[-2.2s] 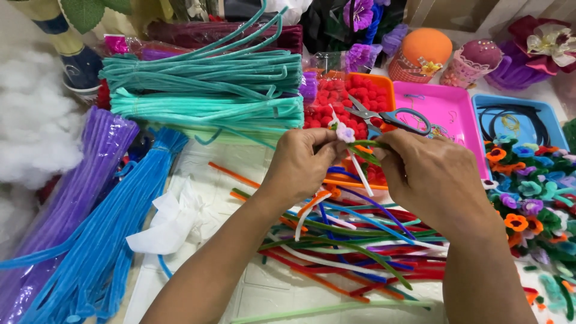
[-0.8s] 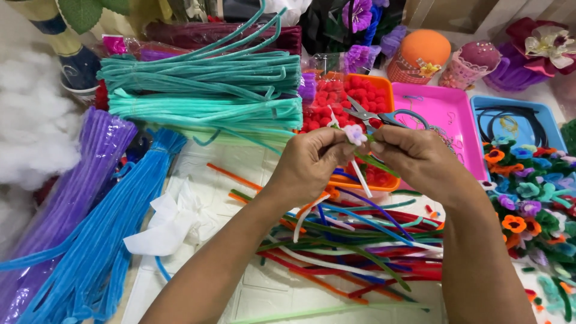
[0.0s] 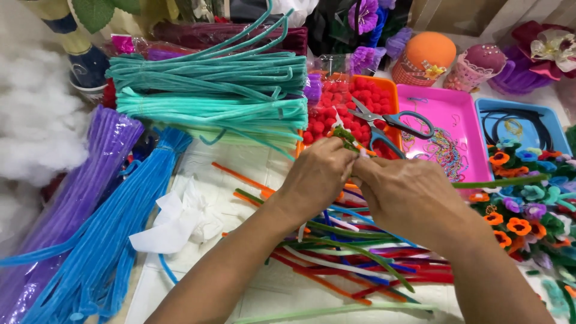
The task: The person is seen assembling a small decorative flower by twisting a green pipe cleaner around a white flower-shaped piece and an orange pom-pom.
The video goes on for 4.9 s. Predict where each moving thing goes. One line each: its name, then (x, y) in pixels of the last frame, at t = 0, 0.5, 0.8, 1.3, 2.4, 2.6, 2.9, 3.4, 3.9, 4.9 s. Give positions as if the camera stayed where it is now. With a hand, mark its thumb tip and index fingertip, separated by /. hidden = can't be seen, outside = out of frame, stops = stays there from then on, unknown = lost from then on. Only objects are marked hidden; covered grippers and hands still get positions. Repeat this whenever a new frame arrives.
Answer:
pale lilac pipe-cleaner flower with green stem: (353, 160) (374, 144) (360, 148) (395, 184) (360, 146) (345, 154) (296, 139) (246, 91) (253, 100) (258, 106)
left hand: (350, 161)/(347, 163) (364, 153)/(367, 145) (352, 148)/(351, 148) (380, 183)/(375, 183) (358, 157)/(355, 150) (344, 163)/(339, 162) (296, 147)/(295, 149) (252, 96)/(248, 98) (259, 105)/(256, 107) (261, 109)/(261, 114)
right hand: (367, 178)/(367, 185) (384, 149)/(383, 157) (364, 174)/(364, 180) (391, 165)/(388, 171) (357, 173)/(345, 166) (356, 155)/(349, 171) (301, 77)/(299, 65) (299, 75)/(288, 72) (292, 116)/(294, 109) (299, 117)/(298, 132)

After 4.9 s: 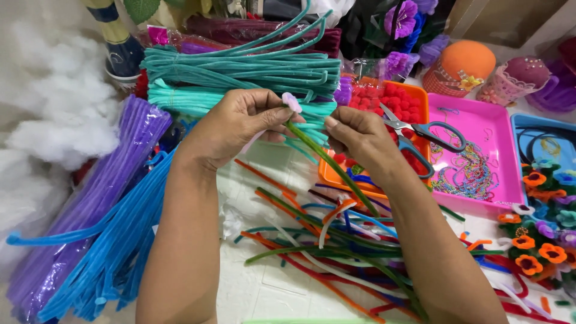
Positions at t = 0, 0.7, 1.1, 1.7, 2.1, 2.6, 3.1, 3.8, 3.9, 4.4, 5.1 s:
pale lilac pipe-cleaner flower with green stem: (291, 106) (285, 92) (342, 127) (352, 166) (376, 145) (390, 152) (379, 149) (363, 135) (372, 137) (371, 148) (373, 154)
left hand: (294, 110)/(293, 114) (288, 97)/(290, 101) (342, 135)/(346, 134) (348, 176)/(354, 167) (374, 155)/(376, 144) (384, 153)/(393, 146) (381, 159)/(381, 149) (367, 145)/(366, 136) (367, 147)/(370, 141) (375, 153)/(386, 154) (376, 165)/(366, 161)
right hand: (328, 120)/(326, 135) (352, 151)/(357, 168) (386, 194)/(387, 208) (402, 208)/(404, 216) (388, 169)/(372, 173) (395, 164)/(387, 181) (400, 166)/(389, 181) (413, 155)/(393, 154) (402, 162)/(394, 167) (407, 166)/(406, 180) (393, 174)/(389, 175)

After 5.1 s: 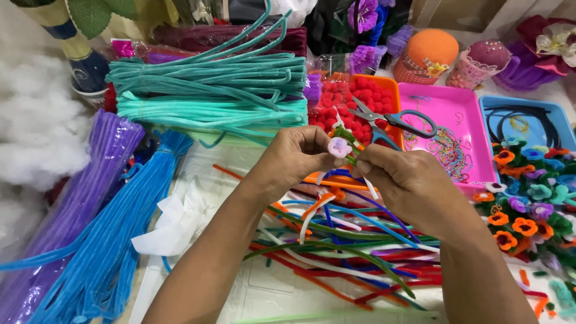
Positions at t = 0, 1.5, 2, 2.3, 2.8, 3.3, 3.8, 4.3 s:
pale lilac pipe-cleaner flower with green stem: (340, 149) (333, 142) (335, 145) (338, 142) (340, 136) (335, 142) (337, 142) (340, 146)
left hand: (344, 160)/(334, 157) (339, 153)/(351, 139) (341, 152)/(340, 156) (345, 153)/(342, 148) (340, 149)/(345, 145) (344, 157)/(335, 156) (349, 159)/(334, 150) (347, 166)/(345, 152)
right hand: (361, 167)/(358, 168) (349, 168)/(341, 165) (345, 170)/(356, 180) (348, 168)/(343, 174) (343, 165)/(335, 171) (342, 174)/(337, 185) (346, 169)/(357, 188) (358, 166)/(358, 186)

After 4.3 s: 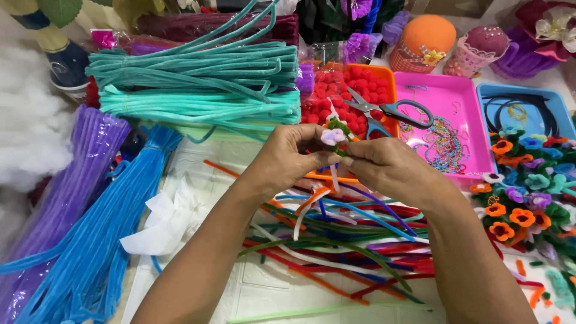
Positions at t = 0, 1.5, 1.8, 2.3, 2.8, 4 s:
pale lilac pipe-cleaner flower with green stem: (333, 140) (331, 147) (336, 149) (330, 134) (327, 135) (329, 121)
left hand: (341, 159)/(339, 145) (331, 155)/(341, 154) (336, 158)/(344, 151) (328, 146)/(335, 143) (327, 145)/(335, 145) (325, 140)/(331, 130)
right hand: (353, 159)/(352, 180) (344, 149)/(345, 146) (335, 156)/(340, 142) (335, 155)/(344, 149) (357, 147)/(357, 141) (344, 138)/(342, 132)

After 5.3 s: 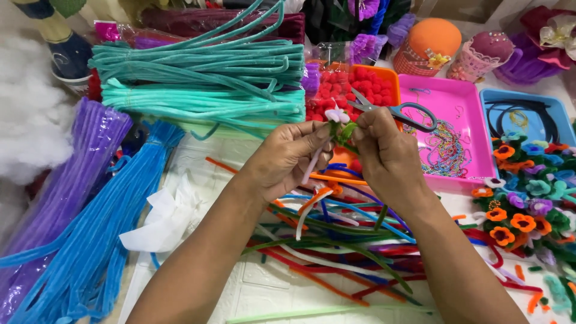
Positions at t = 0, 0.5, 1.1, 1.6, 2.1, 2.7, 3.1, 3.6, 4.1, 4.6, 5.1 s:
pale lilac pipe-cleaner flower with green stem: (337, 120) (342, 117) (339, 120) (339, 119) (345, 121) (347, 134) (361, 199) (338, 196) (363, 203) (378, 211) (367, 189)
small green pipe-cleaner leaf: (347, 131) (344, 131) (337, 129) (337, 129) (341, 132) (343, 146) (350, 209) (330, 207) (351, 209) (362, 210) (354, 188)
left hand: (329, 131)/(336, 131) (334, 127)/(337, 125) (341, 137)/(337, 126) (334, 133)/(336, 121) (332, 137)/(338, 125) (341, 157)/(353, 145) (348, 213)/(358, 208) (325, 213)/(334, 208) (333, 207)/(340, 207) (355, 218)/(354, 212) (342, 192)/(346, 193)
right hand: (359, 131)/(357, 131) (356, 132)/(355, 132) (352, 135)/(349, 134) (348, 139)/(348, 133) (341, 144)/(347, 142) (351, 161)/(358, 147) (361, 205)/(346, 193) (359, 218)/(350, 198) (369, 242)/(365, 245) (361, 192)/(380, 204) (361, 206)/(351, 214)

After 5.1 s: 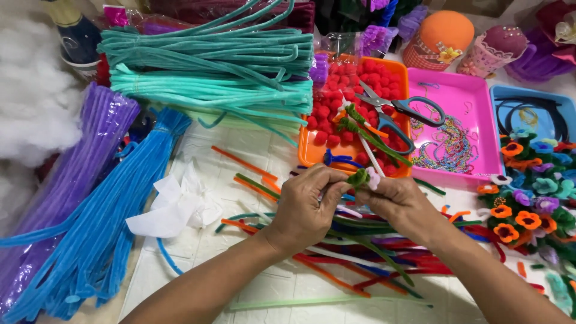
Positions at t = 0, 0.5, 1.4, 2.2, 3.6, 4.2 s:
pale lilac pipe-cleaner flower with green stem: (371, 179) (361, 172) (366, 169) (366, 132) (348, 127) (355, 135)
small green pipe-cleaner leaf: (358, 178) (353, 173) (351, 171) (353, 130) (358, 135) hidden
left hand: (347, 181)/(350, 182) (345, 180)/(337, 181) (338, 175)/(340, 171) (356, 147)/(355, 135) (365, 147)/(360, 141) (359, 158)/(351, 151)
right hand: (364, 197)/(354, 204) (357, 209)/(361, 216) (354, 187)/(346, 198) (369, 156)/(349, 162) (360, 158)/(348, 173) (358, 162)/(345, 177)

